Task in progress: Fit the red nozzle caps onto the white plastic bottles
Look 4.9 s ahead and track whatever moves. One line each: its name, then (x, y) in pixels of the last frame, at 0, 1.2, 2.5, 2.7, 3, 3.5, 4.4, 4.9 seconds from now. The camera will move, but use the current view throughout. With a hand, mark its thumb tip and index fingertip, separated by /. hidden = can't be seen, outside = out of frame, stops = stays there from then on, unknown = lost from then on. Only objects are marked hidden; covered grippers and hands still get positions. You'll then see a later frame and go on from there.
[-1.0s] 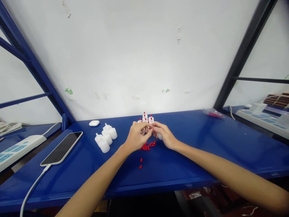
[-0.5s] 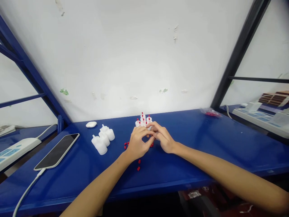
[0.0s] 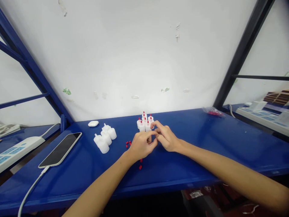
white plastic bottle: hidden hidden (128, 135) (149, 128) (155, 125) (156, 129) (156, 133) hidden
red nozzle cap: (141, 161) (141, 161) (141, 161) (141, 161) (141, 161) (141, 161) (146, 154) (148, 135)
left hand: (156, 139)/(158, 137) (136, 122)/(136, 123) (133, 142)/(129, 129) (154, 135)/(153, 122) (160, 133)/(158, 119) (160, 135)/(162, 120) (144, 157)/(146, 156) (147, 138)/(149, 135)
right hand: (158, 137)/(152, 131) (153, 125)/(150, 126) (149, 141)/(145, 133) (153, 131)/(148, 125) (156, 121)/(150, 123) (153, 127)/(149, 123) (153, 133)/(151, 136) (150, 138)/(154, 143)

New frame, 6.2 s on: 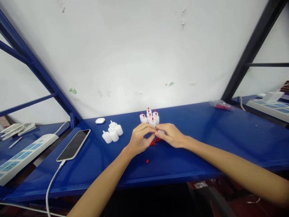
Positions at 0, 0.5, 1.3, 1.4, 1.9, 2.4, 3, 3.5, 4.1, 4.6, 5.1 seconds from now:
white plastic bottle: (160, 132) (162, 132) (142, 122) (143, 123) (145, 121) hidden hidden hidden hidden hidden hidden
white plastic bottle: hidden hidden (173, 121) (173, 121) (167, 123) (161, 130) (162, 134) (163, 133) (143, 121) (145, 122) (145, 122)
red nozzle cap: hidden hidden hidden hidden (143, 137) (149, 123) (158, 126) (159, 129) (145, 118) stops
left hand: (156, 132)/(157, 133) (158, 134)/(161, 132) (145, 121)/(145, 120) (145, 121)/(146, 120) (143, 137)/(143, 135) (150, 125)/(149, 124) (160, 128)/(161, 128) (163, 131)/(163, 130) (145, 118)/(145, 116) (139, 120)/(139, 123) (144, 138)/(143, 137)
right hand: (155, 132)/(159, 136) (155, 132)/(159, 134) (171, 124)/(163, 119) (172, 123)/(164, 119) (165, 120)/(160, 121) (157, 126)/(160, 134) (158, 124)/(160, 136) (158, 128)/(156, 132) (160, 121)/(157, 123) (162, 117)/(159, 122) (162, 120)/(161, 129)

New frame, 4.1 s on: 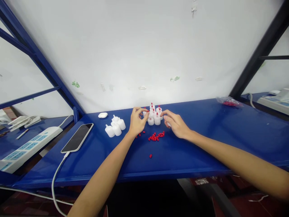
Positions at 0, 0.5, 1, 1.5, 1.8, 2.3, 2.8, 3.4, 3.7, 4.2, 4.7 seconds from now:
white plastic bottle: hidden (169, 121) (168, 123) (166, 128) (165, 127) (165, 127) (157, 127) (151, 126) stops
red nozzle cap: (144, 132) (144, 132) (145, 132) (153, 125) (161, 119) hidden hidden (150, 123) stops
red nozzle cap: hidden hidden hidden hidden hidden hidden (139, 133) (139, 133) (139, 133) (140, 134) (153, 121)
left hand: (147, 113)/(148, 112) (142, 115)/(141, 118) (146, 133)/(145, 132) (164, 119)/(164, 120) (164, 120)/(164, 121) (165, 121)/(165, 121) (167, 126)/(166, 125) (150, 124)/(150, 123) (144, 124)/(142, 125) (140, 132)/(140, 134) (153, 120)/(153, 120)
right hand: (163, 117)/(160, 119) (166, 113)/(163, 117) (165, 116)/(164, 124) (162, 117)/(157, 124) (162, 117)/(160, 125) (161, 118)/(161, 126) (161, 122)/(161, 123) (162, 120)/(158, 124) (163, 122)/(165, 129) (161, 121)/(158, 125) (162, 121)/(159, 132)

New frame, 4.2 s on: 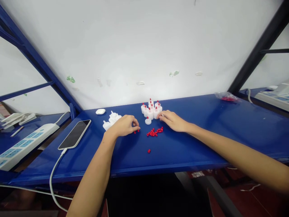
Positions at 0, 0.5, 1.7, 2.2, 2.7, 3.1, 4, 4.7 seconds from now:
white plastic bottle: hidden (166, 125) hidden (151, 114) (150, 114) (150, 114) (150, 114) hidden
white plastic bottle: (120, 120) (120, 120) (120, 120) (120, 120) (120, 120) (121, 120) (123, 120) (158, 120)
red nozzle cap: (138, 130) (152, 116) hidden (149, 111) (150, 109) (150, 109) (150, 109) hidden
red nozzle cap: (149, 151) (149, 151) (149, 151) (149, 151) (149, 151) (151, 134) hidden (163, 113)
left hand: (139, 128)/(138, 129) (152, 115)/(152, 116) (163, 125)/(162, 117) (148, 112)/(148, 111) (148, 116)/(147, 115) (135, 107)/(133, 106) (124, 125)/(123, 119) (165, 127)/(164, 119)
right hand: (160, 117)/(157, 121) (161, 116)/(158, 127) (160, 120)/(158, 118) (156, 132)/(154, 129) (151, 154)/(150, 152) (153, 137)/(153, 137) (156, 124)/(157, 126) (163, 112)/(162, 114)

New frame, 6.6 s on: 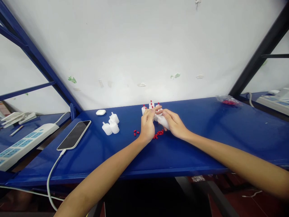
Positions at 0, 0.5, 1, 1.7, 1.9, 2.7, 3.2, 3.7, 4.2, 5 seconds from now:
white plastic bottle: (163, 121) (165, 122) (168, 125) (169, 123) (162, 117) (157, 123) stops
white plastic bottle: hidden hidden hidden hidden hidden (169, 120) (170, 121) (168, 123) (165, 124) (170, 126)
red nozzle cap: hidden hidden (162, 120) (158, 115) (157, 114) (157, 119) hidden hidden hidden hidden
red nozzle cap: hidden hidden hidden hidden hidden hidden (157, 124) (163, 115) (162, 115) hidden
left hand: (154, 109)/(162, 108) (159, 113)/(168, 110) (164, 121)/(172, 114) (166, 125)/(168, 121) (159, 116)/(159, 115) (154, 130)/(153, 134) (158, 127)/(159, 127) (163, 115)/(163, 116) (165, 116)/(164, 116) (167, 120)/(167, 119)
right hand: (162, 112)/(157, 115) (165, 111)/(159, 117) (163, 118)/(164, 127) (161, 121)/(169, 128) (162, 117)/(170, 125) (166, 114)/(169, 122) (164, 112)/(166, 121) (164, 113)/(165, 126) (162, 112)/(160, 124) (162, 115)/(166, 127)

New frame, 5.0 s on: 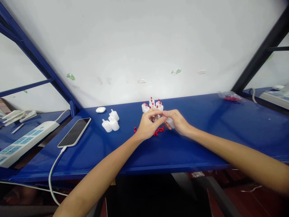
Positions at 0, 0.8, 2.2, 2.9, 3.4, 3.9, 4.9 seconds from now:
white plastic bottle: (170, 122) (160, 114) hidden hidden hidden hidden hidden
white plastic bottle: hidden (169, 111) (171, 113) (165, 117) (166, 118) (159, 110) (148, 119)
red nozzle cap: hidden hidden (163, 114) (161, 110) (158, 108) (154, 106) (146, 110)
left hand: (168, 117)/(167, 115) (158, 113)/(158, 112) (162, 116)/(165, 114) (160, 111)/(161, 110) (166, 118)/(166, 115) (155, 109)/(156, 108) (146, 110)/(147, 111)
right hand: (162, 111)/(166, 124) (167, 106)/(165, 109) (171, 108)/(167, 111) (162, 115)/(159, 117) (162, 114)/(168, 122) (165, 110)/(162, 115) (162, 113)/(160, 114)

